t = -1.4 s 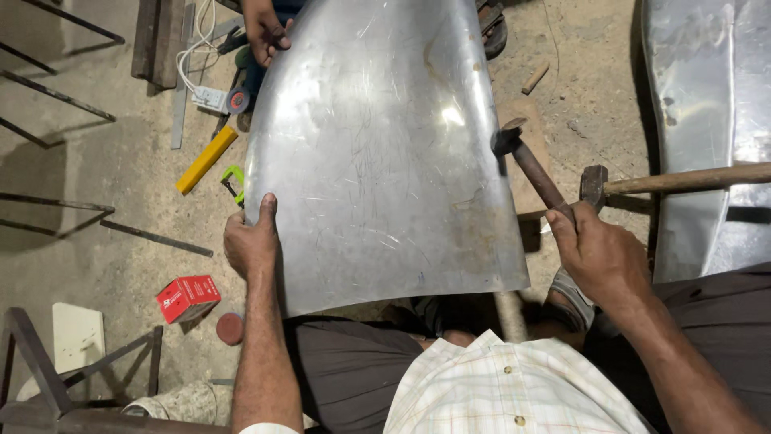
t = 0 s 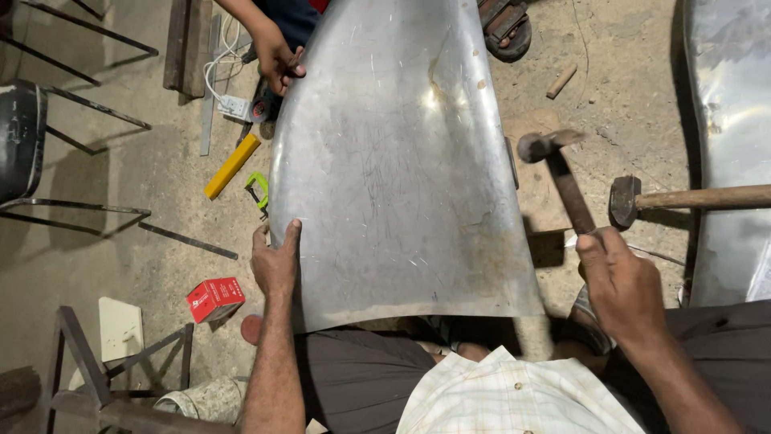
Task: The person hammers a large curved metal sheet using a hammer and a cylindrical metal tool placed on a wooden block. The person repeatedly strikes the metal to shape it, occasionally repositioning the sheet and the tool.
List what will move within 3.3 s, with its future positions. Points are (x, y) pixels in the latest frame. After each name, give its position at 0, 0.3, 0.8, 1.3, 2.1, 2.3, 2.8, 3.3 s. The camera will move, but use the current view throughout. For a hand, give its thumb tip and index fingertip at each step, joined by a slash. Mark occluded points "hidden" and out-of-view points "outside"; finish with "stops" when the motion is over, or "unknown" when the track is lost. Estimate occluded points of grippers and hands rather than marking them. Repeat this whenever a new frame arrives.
large curved metal sheet: (392, 163) (394, 169) (392, 191) (404, 221) (419, 222) (411, 216) (407, 222) (412, 233)
small hammer with dark handle: (564, 183) (551, 199) (599, 220) (597, 273) (575, 187) (569, 178) (606, 172) (604, 182)
left hand: (297, 224)/(271, 225) (284, 217)/(289, 232) (288, 236)/(250, 225) (293, 225)/(261, 218) (317, 216)/(278, 198) (312, 218)/(273, 200) (310, 228)/(270, 209) (316, 226)/(277, 207)
right hand: (582, 240)/(590, 256) (566, 251)/(576, 259) (549, 295)/(570, 288) (563, 343)/(578, 334) (591, 240)/(600, 220) (596, 242)/(606, 202) (599, 240)/(620, 193) (589, 208)/(599, 196)

